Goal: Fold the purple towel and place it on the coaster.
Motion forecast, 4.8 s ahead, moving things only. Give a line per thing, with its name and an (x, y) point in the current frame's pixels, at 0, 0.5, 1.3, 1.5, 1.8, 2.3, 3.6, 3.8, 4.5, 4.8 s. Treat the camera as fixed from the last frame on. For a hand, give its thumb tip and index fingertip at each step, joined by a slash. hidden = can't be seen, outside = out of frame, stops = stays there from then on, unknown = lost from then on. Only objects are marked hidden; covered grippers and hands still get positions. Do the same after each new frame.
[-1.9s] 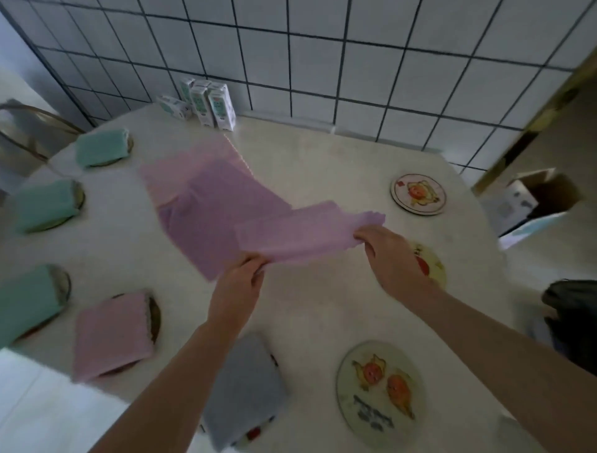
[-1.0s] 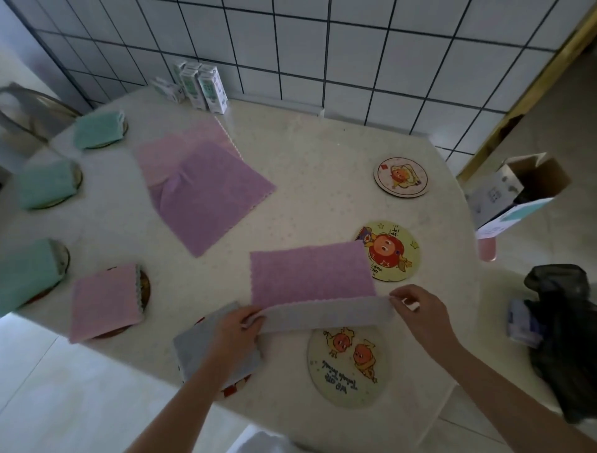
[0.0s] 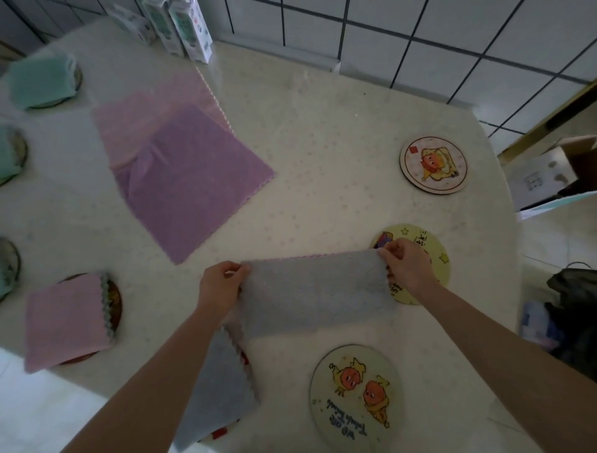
purple and grey towel: (315, 293) (316, 292) (316, 295) (316, 296) (317, 296) (311, 303) (328, 321) (325, 311) stops
left hand: (247, 267)/(247, 276) (241, 264)/(234, 266) (284, 351)/(288, 315) (265, 349)/(264, 317) (284, 356)/(263, 316) (280, 337)/(288, 299) (299, 328)/(294, 339) (294, 313)/(290, 329) (308, 334)/(293, 331) (297, 333)/(284, 333)
right hand: (379, 248)/(384, 252) (386, 247)/(391, 247) (397, 377)/(365, 327) (396, 373)/(369, 329) (396, 362)/(369, 324) (368, 368)/(350, 347) (357, 329)/(366, 342) (352, 311)/(368, 327) (354, 318)/(364, 325) (358, 319)/(369, 316)

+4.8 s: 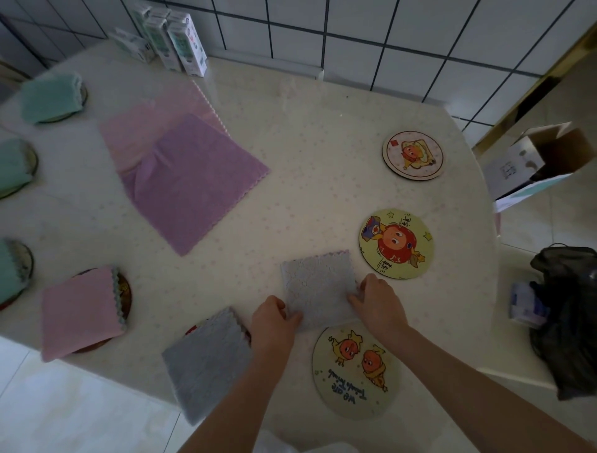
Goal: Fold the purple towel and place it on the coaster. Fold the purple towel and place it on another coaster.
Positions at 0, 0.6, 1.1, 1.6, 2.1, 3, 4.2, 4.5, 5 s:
purple and grey towel: (321, 290) (330, 296) (348, 333) (355, 371) (357, 364) (355, 358) stops
purple and grey towel: (193, 181) (193, 181) (193, 181) (193, 181) (193, 181) (193, 181) (185, 162) (179, 158) (167, 128)
left hand: (297, 310)/(285, 311) (304, 301)/(296, 316) (327, 355)/(319, 338) (331, 388)/(327, 386) (321, 368)/(316, 374) (242, 277)/(244, 271) (176, 200)/(172, 206) (144, 190)/(147, 189) (101, 128)/(112, 127)
right hand: (352, 294)/(363, 291) (350, 299)/(369, 307) (383, 345)/(381, 338) (396, 382)/(400, 374) (399, 370)/(400, 360) (337, 251)/(332, 242) (243, 186)/(242, 171) (251, 152)/(242, 150) (253, 79)/(245, 79)

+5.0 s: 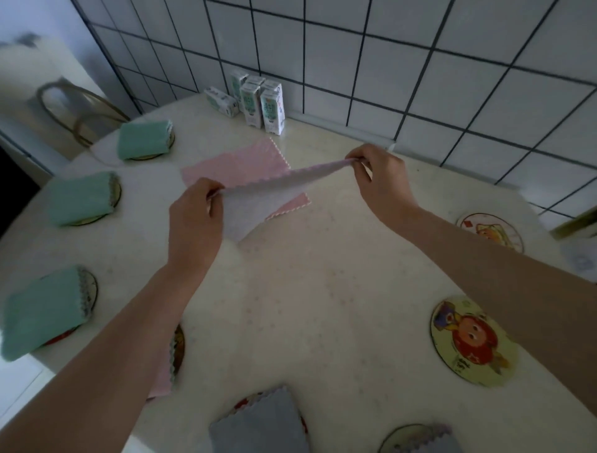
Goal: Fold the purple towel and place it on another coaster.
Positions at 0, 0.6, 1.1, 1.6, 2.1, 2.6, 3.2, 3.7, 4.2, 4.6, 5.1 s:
purple and grey towel: (266, 194) (387, 329) (406, 356) (388, 330) (376, 318) (375, 316) (382, 316) (379, 320) (380, 312) (386, 329) (409, 395)
left hand: (213, 192)/(221, 191) (320, 392)/(325, 372) (337, 415)/(336, 404) (315, 324)/(318, 322) (304, 302)/(305, 302) (307, 300)/(301, 303) (364, 362)/(359, 335) (347, 404)/(334, 368) (341, 378)/(326, 344) (401, 396)/(396, 347) (394, 451)/(404, 416)
right hand: (359, 161)/(350, 160) (481, 360)/(470, 359) (496, 391)/(497, 389) (448, 292)/(441, 289) (428, 277)/(424, 275) (424, 269)/(426, 272) (435, 328)/(423, 308) (467, 365)/(437, 338) (461, 352)/(441, 339) (440, 391)/(429, 381) (453, 418)/(429, 400)

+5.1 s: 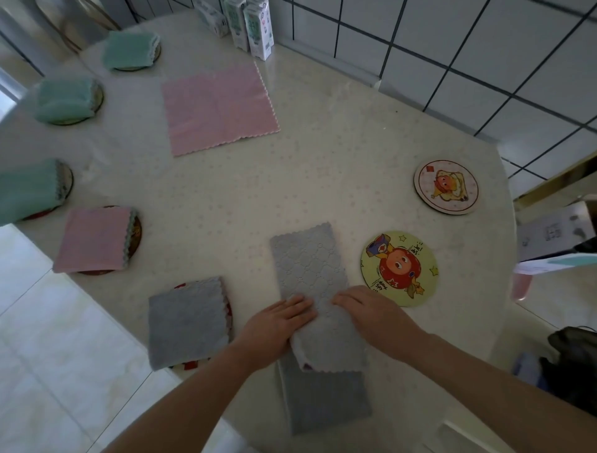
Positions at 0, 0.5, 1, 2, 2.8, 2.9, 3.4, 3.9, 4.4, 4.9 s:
purple and grey towel: (317, 295) (318, 300) (311, 271) (313, 270) (312, 264) (312, 263) (311, 254) (368, 252) (366, 266) (376, 266)
left hand: (294, 335)/(314, 315) (289, 331)/(301, 314) (287, 262)/(283, 282) (287, 257)/(283, 277) (288, 284)/(279, 286) (290, 281)/(277, 285) (312, 272)/(306, 272) (392, 270)/(379, 267) (377, 281)/(372, 284) (362, 288)/(356, 285)
right hand: (352, 319)/(333, 301) (364, 318)/(339, 298) (336, 262)/(352, 274) (325, 230)/(333, 232) (340, 279)/(347, 284) (338, 274)/(344, 281) (349, 259)/(353, 260) (435, 260)/(438, 253) (427, 279)/(430, 276) (443, 267)/(444, 256)

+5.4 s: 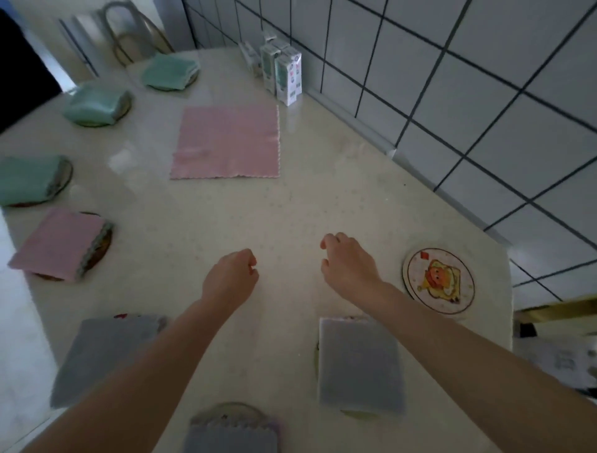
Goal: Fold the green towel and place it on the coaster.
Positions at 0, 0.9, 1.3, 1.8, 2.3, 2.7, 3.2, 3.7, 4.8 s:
pink and green towel: (229, 141) (228, 143) (230, 140) (249, 162) (255, 242) (263, 304) (263, 297) (261, 295) (256, 290)
left hand: (251, 268)/(253, 262) (204, 181)/(207, 176) (221, 176)/(213, 173) (196, 197)/(198, 196) (196, 301)/(206, 287) (207, 369)/(206, 366) (186, 312)/(193, 313) (183, 291)/(188, 300) (254, 350)/(256, 327)
right hand: (327, 254)/(325, 243) (289, 181)/(278, 178) (276, 158)/(271, 158) (290, 172)/(292, 177) (331, 264)/(320, 258) (355, 319)/(347, 319) (314, 253)/(314, 251) (303, 240)/(304, 240) (304, 290)/(293, 288)

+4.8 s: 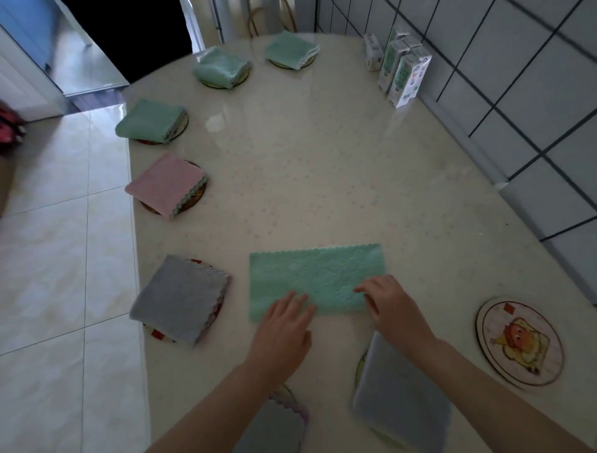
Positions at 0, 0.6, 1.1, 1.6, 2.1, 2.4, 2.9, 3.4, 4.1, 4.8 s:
pink and green towel: (317, 280) (319, 281) (325, 261) (325, 276) (325, 328) (326, 326) (321, 283) (316, 283) (315, 285) (325, 299)
left hand: (305, 337)/(310, 316) (283, 359)/(281, 338) (291, 302)/(286, 268) (319, 335)/(319, 315) (291, 367)/(306, 352) (298, 356)/(308, 343) (291, 289)/(292, 297) (291, 293)/(287, 300) (294, 308)/(282, 297) (309, 305)/(300, 312)
right hand: (367, 298)/(357, 292) (394, 328)/(387, 316) (396, 309)/(387, 306) (336, 335)/(329, 333) (362, 344)/(349, 337) (363, 341)/(350, 331) (347, 292)/(362, 306) (344, 290)/(350, 296) (346, 294)/(353, 291) (348, 300)/(353, 310)

